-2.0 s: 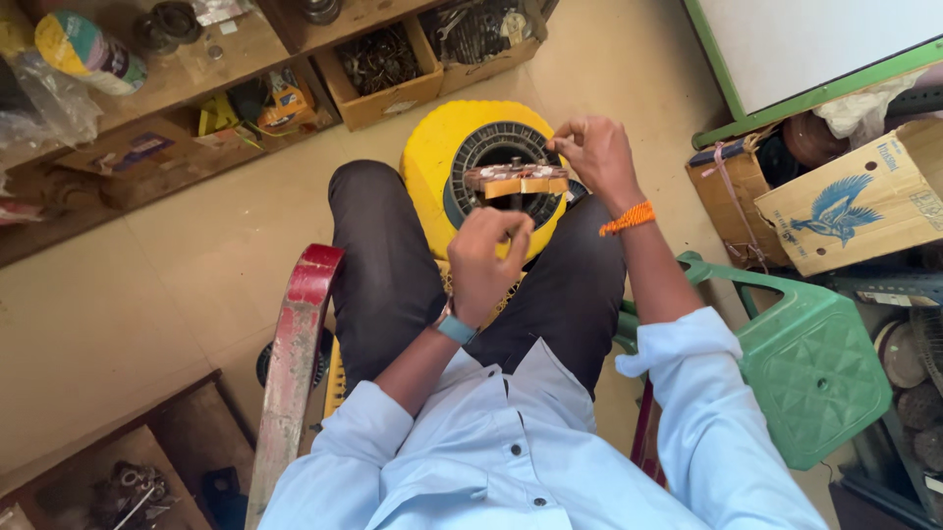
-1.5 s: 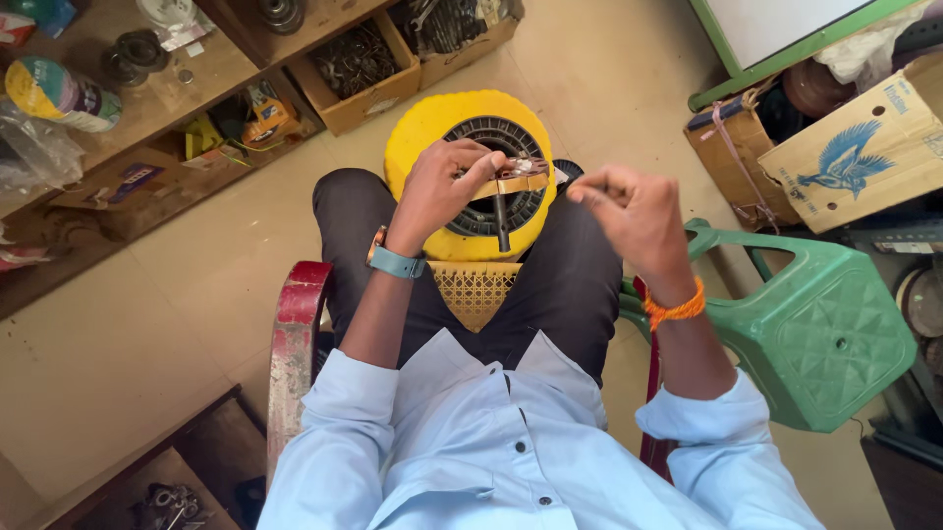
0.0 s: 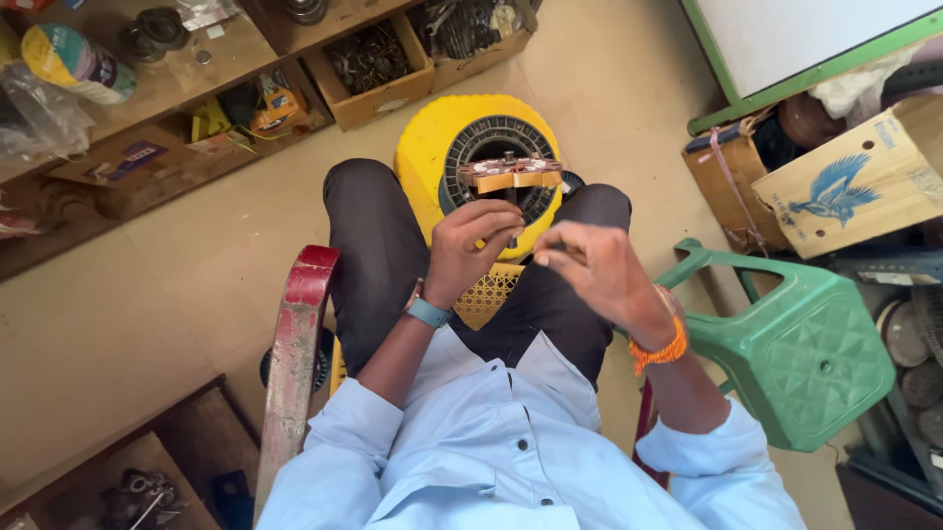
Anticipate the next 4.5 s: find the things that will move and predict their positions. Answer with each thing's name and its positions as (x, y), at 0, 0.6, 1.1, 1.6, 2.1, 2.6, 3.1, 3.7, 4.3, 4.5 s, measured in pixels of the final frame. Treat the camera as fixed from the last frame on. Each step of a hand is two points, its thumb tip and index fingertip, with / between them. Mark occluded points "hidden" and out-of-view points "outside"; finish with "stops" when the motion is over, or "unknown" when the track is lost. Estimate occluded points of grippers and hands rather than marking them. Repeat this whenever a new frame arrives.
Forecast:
thin copper wire with small yellow guide tube: (541, 255) (532, 135) (551, 127) (551, 202) (529, 233) (542, 167) (527, 114) (605, 125) (530, 247) (521, 238)
left hand: (517, 230)/(519, 220) (513, 190)/(506, 189) (526, 206)/(515, 200) (512, 156)/(515, 161) (497, 232)/(521, 211) (517, 213)/(517, 209) (511, 199)/(516, 202) (531, 171)/(524, 170) (515, 142)/(515, 158) (492, 140)/(488, 145)
right hand: (543, 252)/(546, 244) (535, 135)/(532, 133) (550, 127)/(555, 121) (555, 204)/(557, 197) (524, 234)/(527, 226) (545, 168)/(551, 159) (522, 115)/(533, 108) (604, 121)/(611, 120) (529, 248)/(531, 243) (523, 242)/(522, 241)

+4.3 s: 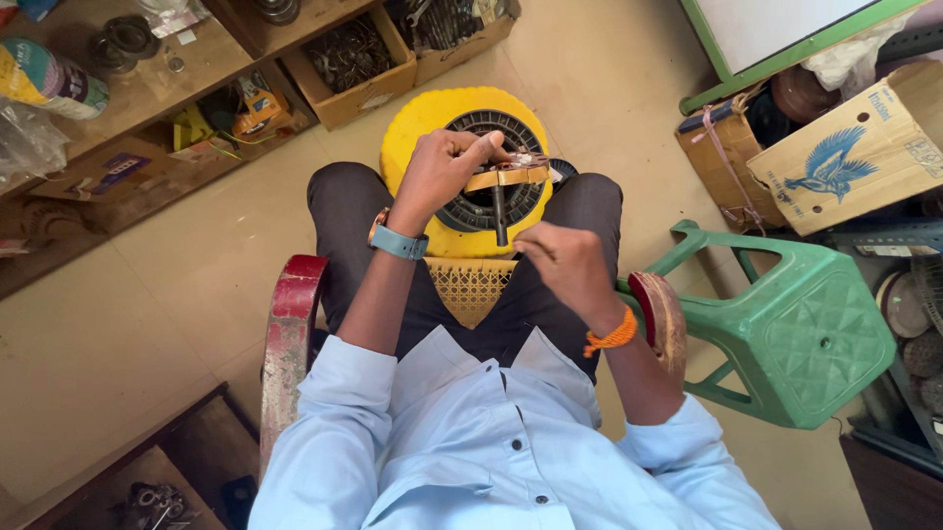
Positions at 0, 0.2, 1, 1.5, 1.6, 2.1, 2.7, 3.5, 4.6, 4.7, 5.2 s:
thin copper wire with small yellow guide tube: (520, 243) (511, 233) (511, 134) (529, 126) (536, 123) (534, 201) (525, 200) (515, 230) (517, 114) (534, 113) (553, 183)
left hand: (498, 136)/(500, 153) (473, 137)/(470, 141) (500, 194)/(500, 194) (517, 209)/(506, 210) (519, 193)/(507, 186) (499, 149)/(505, 154) (499, 129)/(515, 155) (489, 239)/(508, 222) (505, 200)/(495, 203) (501, 215)/(493, 211) (492, 139)/(500, 154)
right hand: (519, 244)/(521, 238) (513, 238)/(512, 236) (515, 135)/(517, 132) (527, 125)/(534, 118) (537, 123)/(546, 117) (534, 201)/(538, 195) (524, 202)/(526, 197) (518, 243)/(515, 233) (516, 114)/(522, 110) (532, 109)/(538, 104) (556, 184)/(563, 180)

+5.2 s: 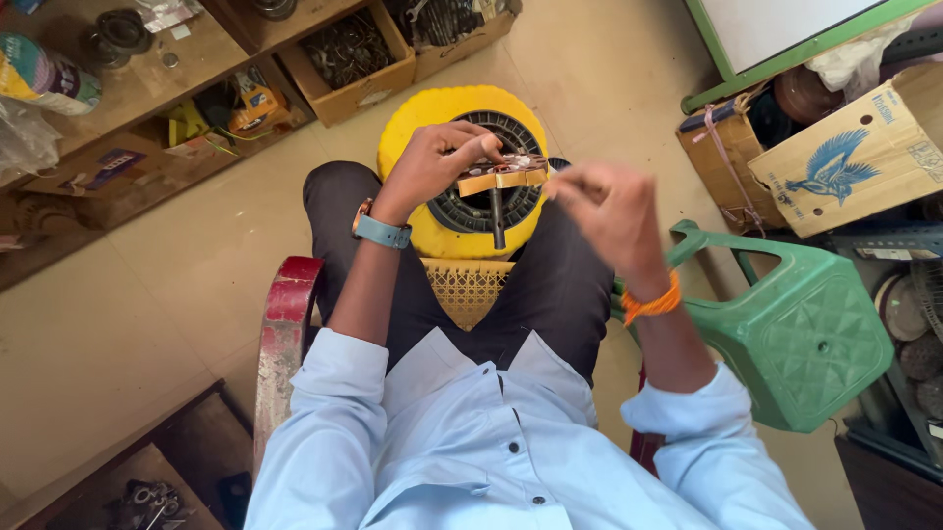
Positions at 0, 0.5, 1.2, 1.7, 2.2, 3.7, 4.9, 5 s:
thin copper wire with small yellow guide tube: (551, 185) (551, 215) (502, 257) (509, 120) (507, 115) (558, 186) (518, 211) (513, 213)
left hand: (490, 140)/(498, 155) (495, 127)/(495, 153) (495, 229)/(499, 217) (507, 192)/(502, 193) (505, 180)/(497, 178) (499, 191)/(497, 160) (471, 137)/(476, 161) (471, 139)/(473, 163)
right hand: (554, 187)/(561, 183) (550, 215)/(553, 217) (499, 264)/(505, 261) (506, 119)/(523, 115) (504, 116)/(518, 110) (558, 188)/(567, 186) (505, 210)/(510, 206) (502, 209)/(508, 205)

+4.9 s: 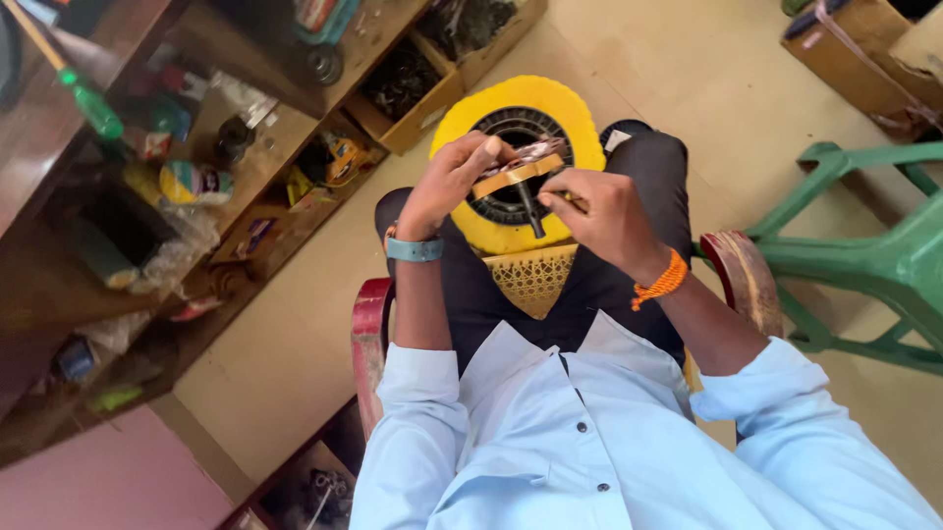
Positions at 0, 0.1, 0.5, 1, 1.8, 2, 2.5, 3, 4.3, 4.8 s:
fan motor stator with copper windings and shaft: (514, 168) (516, 168) (516, 166) (516, 166) (516, 166) (521, 163) (528, 160) (519, 163) (530, 159) (535, 159)
thin copper wire with small yellow guide tube: (560, 196) (553, 200) (540, 225) (559, 185) (570, 93) (588, 89) (557, 211) (547, 236) (591, 110) (575, 177)
left hand: (497, 138)/(514, 156) (500, 138)/(513, 159) (486, 123)/(495, 140) (533, 204)/(526, 205) (527, 204)/(522, 203) (516, 153)/(525, 150) (511, 137)/(523, 144) (537, 228)/(538, 214) (523, 135)/(537, 140) (519, 132)/(537, 142)
right hand: (546, 198)/(550, 193) (541, 199)/(545, 194) (550, 225)/(547, 227) (551, 190)/(553, 181) (566, 92)/(574, 84) (588, 86)/(593, 81) (553, 211)/(555, 205) (545, 241)/(547, 233) (591, 109)/(600, 102) (575, 175)/(572, 168)

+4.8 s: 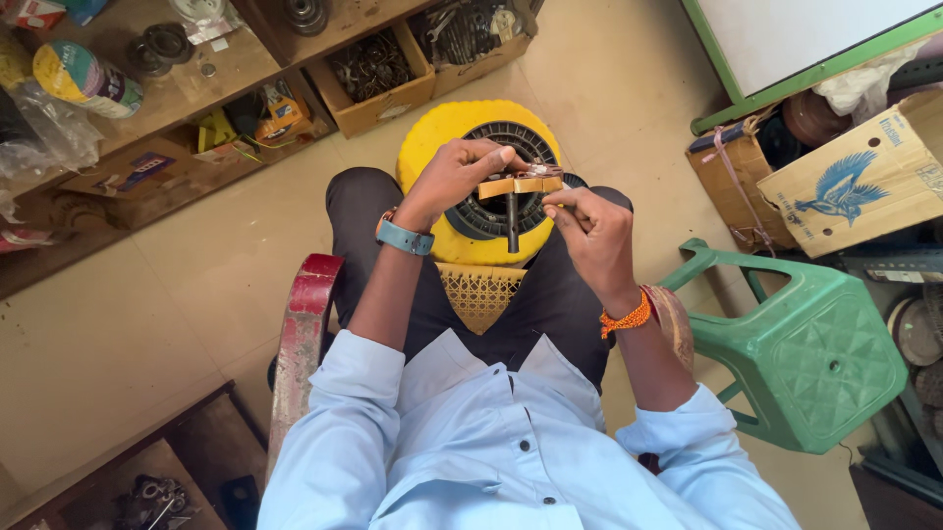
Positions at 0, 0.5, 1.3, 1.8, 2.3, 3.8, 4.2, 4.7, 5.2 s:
thin copper wire with small yellow guide tube: (551, 208) (534, 223) (529, 145) (557, 139) (584, 196) (551, 221) (545, 211) (544, 225) (522, 229)
left hand: (510, 152)/(518, 167) (491, 137)/(507, 155) (514, 211)/(508, 215) (512, 207)/(505, 207) (514, 157)/(519, 168) (492, 132)/(526, 166) (491, 134)/(522, 166) (488, 131)/(522, 169) (468, 209)/(489, 190)
right hand: (552, 206)/(551, 199) (538, 226)/(533, 220) (533, 146)/(536, 143) (553, 138)/(560, 133) (588, 197)/(590, 197) (556, 223)/(548, 213) (544, 210)/(542, 200) (550, 227)/(544, 219) (540, 248)/(520, 225)

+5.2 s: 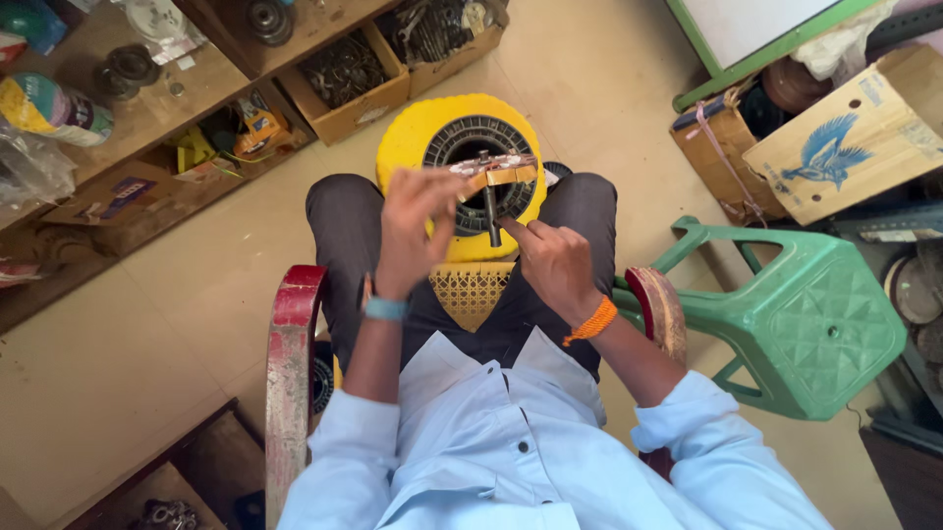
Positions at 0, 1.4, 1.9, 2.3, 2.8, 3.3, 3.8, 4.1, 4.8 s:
thin copper wire with small yellow guide tube: (504, 222) (515, 246) (511, 247) (510, 247) (507, 246) (515, 239) (527, 206) (499, 133) (512, 110)
left hand: (446, 207)/(465, 186) (491, 202)/(484, 170) (517, 201)/(508, 161) (515, 188)/(513, 158) (524, 181)/(524, 164) (495, 256)/(516, 233) (496, 217)/(492, 210) (497, 191)/(492, 202) (500, 204)/(491, 205)
right hand: (524, 240)/(501, 218) (522, 254)/(513, 241) (521, 255)/(508, 241) (520, 254)/(508, 244) (518, 257)/(506, 244) (516, 252)/(509, 241) (532, 212)/(533, 206) (496, 134)/(502, 129) (509, 110)/(518, 102)

